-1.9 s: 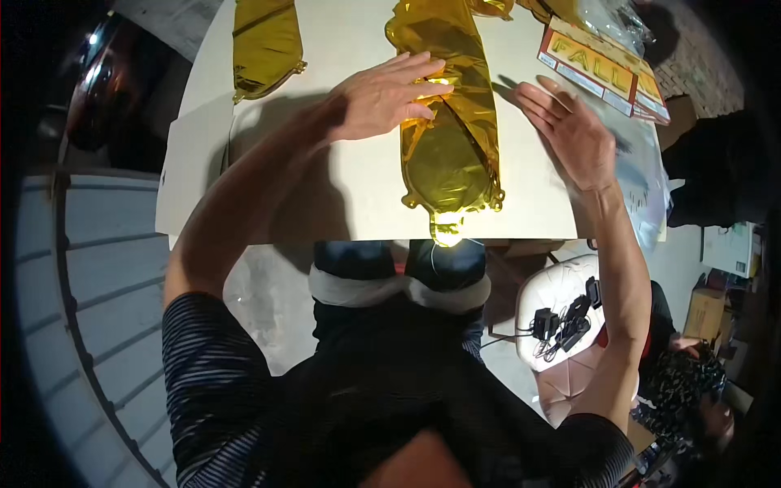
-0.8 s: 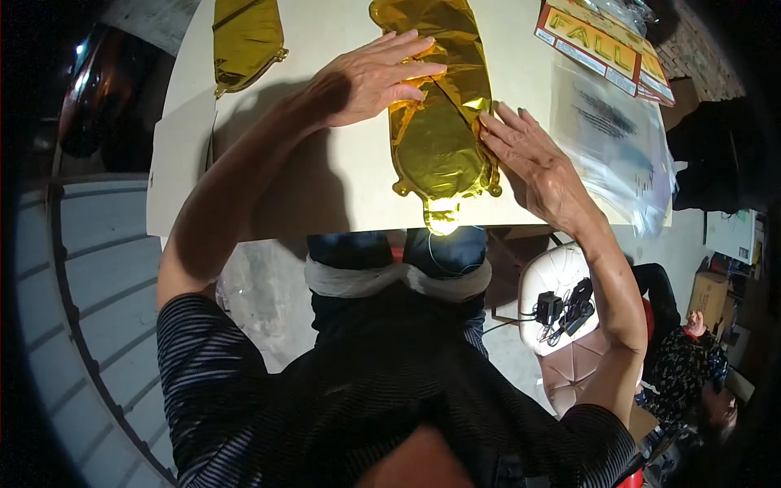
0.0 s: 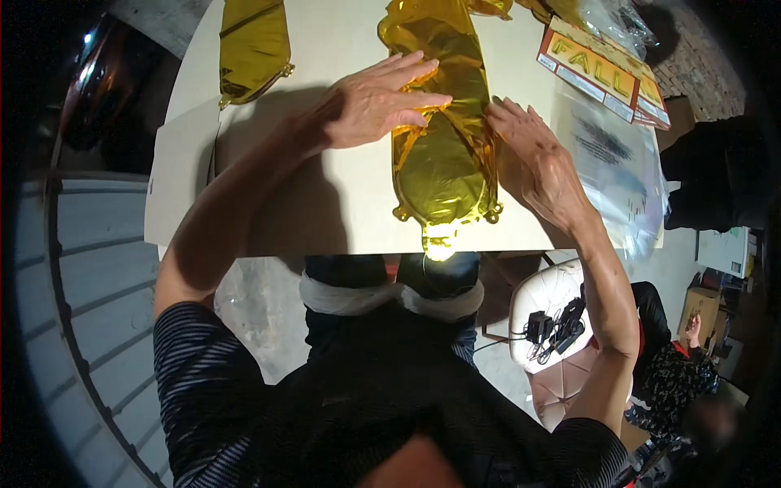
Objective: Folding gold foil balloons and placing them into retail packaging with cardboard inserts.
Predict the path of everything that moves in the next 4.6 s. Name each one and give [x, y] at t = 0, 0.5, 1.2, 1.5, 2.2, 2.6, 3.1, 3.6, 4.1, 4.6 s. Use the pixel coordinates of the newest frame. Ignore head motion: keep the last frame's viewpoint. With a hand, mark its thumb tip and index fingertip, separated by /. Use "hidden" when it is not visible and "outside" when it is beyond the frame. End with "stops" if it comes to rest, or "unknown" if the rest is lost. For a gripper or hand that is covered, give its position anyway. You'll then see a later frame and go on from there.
right hand: [518, 152]/[493, 114] [467, 98]/[477, 59] [462, 56]/[470, 28] [454, 42]/[464, 20] [475, 24]/[474, 4] [515, 145]/[472, 113] [519, 209]/[485, 184] [442, 217]/[484, 167] [456, 254]/[505, 210] [505, 115]/[487, 81]

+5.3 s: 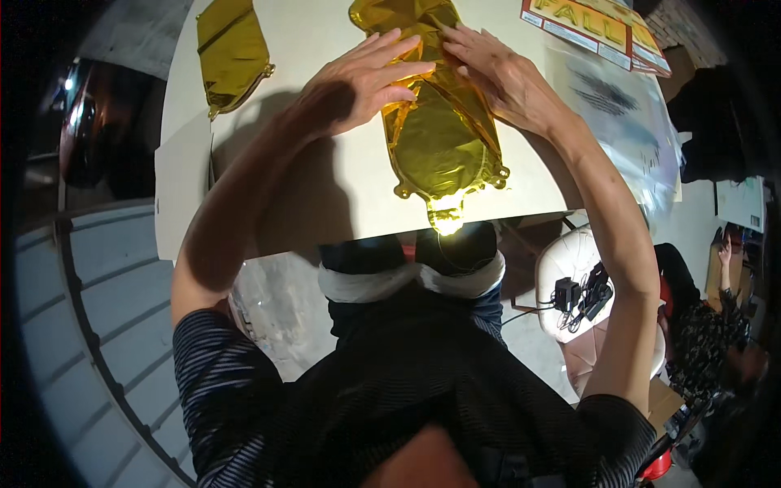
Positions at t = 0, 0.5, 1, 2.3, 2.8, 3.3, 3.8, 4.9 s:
gold foil balloon stack: [433, 95] [434, 93] [426, 86] [433, 83] [430, 84] [428, 85] [432, 82] [410, 80]
left hand: [403, 91]/[430, 63] [404, 94]/[424, 66] [413, 103]/[429, 68] stops
right hand: [466, 68]/[447, 41] [452, 60]/[437, 32] [451, 58]/[442, 28] [464, 44]/[452, 17] [493, 155]/[480, 99] [513, 199]/[508, 163] [466, 75]/[437, 44] [443, 77]/[429, 49]

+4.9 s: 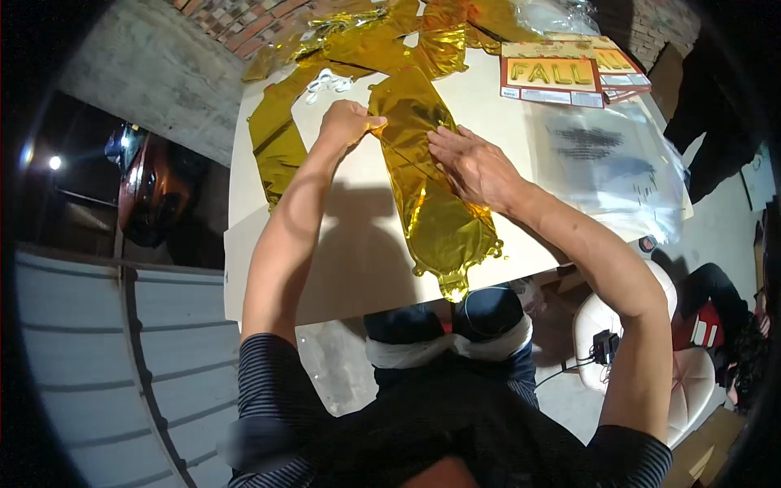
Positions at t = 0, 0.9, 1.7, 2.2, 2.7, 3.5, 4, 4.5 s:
left hand: [382, 120]/[366, 128] [374, 97]/[377, 95] [411, 93]/[396, 114] [413, 113]/[408, 95] [415, 121]/[399, 104] [423, 113]/[417, 101] [395, 116]/[393, 94] [410, 185]/[406, 148]

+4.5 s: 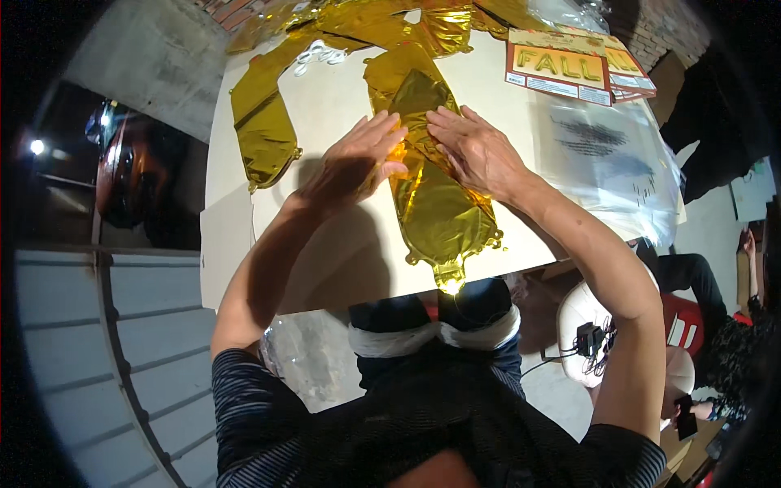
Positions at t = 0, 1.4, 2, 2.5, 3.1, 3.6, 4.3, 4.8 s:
gold foil balloon stack: [433, 161] [435, 164] [437, 164] [435, 161] [435, 162] [430, 126] [413, 87] [412, 89]
left hand: [401, 169]/[399, 129] [408, 178]/[415, 132] [409, 183]/[415, 136] unknown
right hand: [446, 149]/[434, 128] [537, 228]/[494, 212] [513, 195]/[499, 188] [507, 188]/[495, 188] [487, 166]/[453, 154] [464, 146]/[463, 137] [439, 92]/[467, 109] [438, 91]/[442, 97]

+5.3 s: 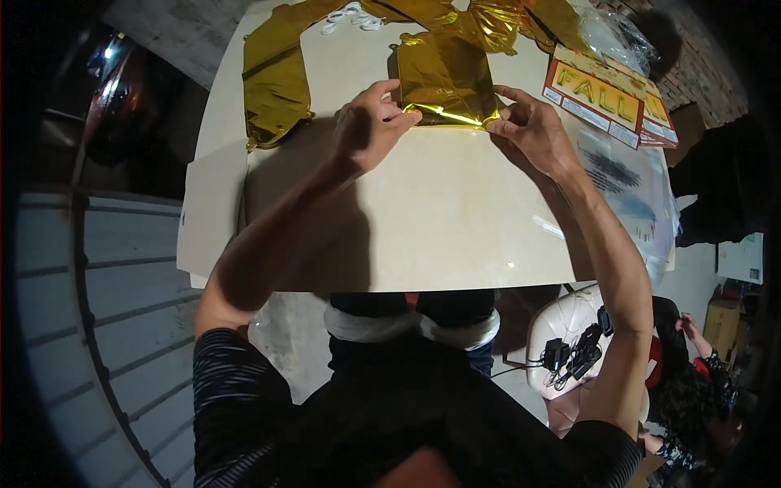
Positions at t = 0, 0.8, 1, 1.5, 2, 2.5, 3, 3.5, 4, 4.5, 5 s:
left hand: [417, 116]/[401, 96] [408, 124]/[386, 76] [407, 119]/[387, 82] [404, 115]/[389, 80] [436, 96]/[443, 54] [450, 109]/[458, 68] unknown
right hand: [489, 123]/[493, 88] [481, 119]/[491, 99] [482, 118]/[491, 99] [482, 115]/[491, 103] [481, 116]/[489, 109] [491, 118]/[493, 110] [492, 121]/[496, 109] [462, 148]/[474, 98] [489, 70]/[491, 64] [462, 48]/[486, 60] [476, 46]/[491, 56]

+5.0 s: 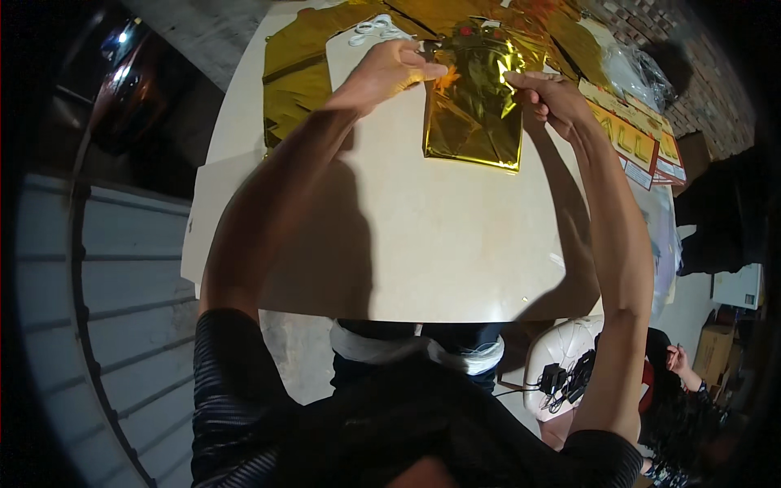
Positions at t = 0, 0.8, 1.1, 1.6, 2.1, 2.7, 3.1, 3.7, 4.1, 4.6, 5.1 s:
gold foil balloon stack: [473, 100] [499, 82] [463, 279] [452, 276] [454, 254] [449, 257] [453, 257] [451, 252] stops
left hand: [449, 68]/[429, 52] [456, 75]/[438, 85] [412, 274]/[431, 274] [411, 306]/[420, 294] [422, 292]/[411, 257] [420, 290]/[408, 240] [401, 300]/[377, 252] [429, 314]/[435, 273] [450, 353]/[477, 280] [448, 349]/[475, 275] [453, 343]/[472, 272]
right hand: [507, 76]/[521, 88] [554, 95]/[560, 114] [522, 289]/[508, 276] [505, 305]/[502, 302] [496, 282]/[510, 293] [492, 284]/[504, 283] [494, 283]/[507, 282] [493, 282]/[506, 281] [491, 284]/[504, 281] [490, 284]/[508, 285] [512, 273]/[525, 262]

